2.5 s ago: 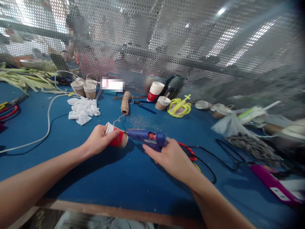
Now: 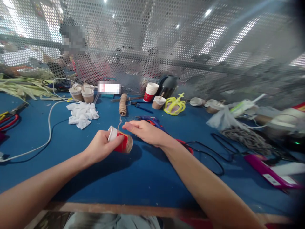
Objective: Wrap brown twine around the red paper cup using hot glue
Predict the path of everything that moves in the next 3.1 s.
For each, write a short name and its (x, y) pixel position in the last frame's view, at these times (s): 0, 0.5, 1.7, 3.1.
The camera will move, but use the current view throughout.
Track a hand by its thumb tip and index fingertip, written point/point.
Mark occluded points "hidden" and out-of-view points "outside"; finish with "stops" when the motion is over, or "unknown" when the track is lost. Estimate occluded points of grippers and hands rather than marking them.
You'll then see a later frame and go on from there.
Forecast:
red paper cup partly wrapped in twine: (121, 141) (121, 144) (123, 144) (116, 134)
brown twine strand: (120, 123) (132, 128) (131, 130) (121, 120)
left hand: (124, 137)/(118, 147) (127, 135)/(123, 143) (126, 143)/(124, 147) (117, 126)/(121, 127)
right hand: (123, 126)/(124, 134) (129, 124)/(130, 127) (128, 128)/(130, 133) (125, 136)/(127, 133)

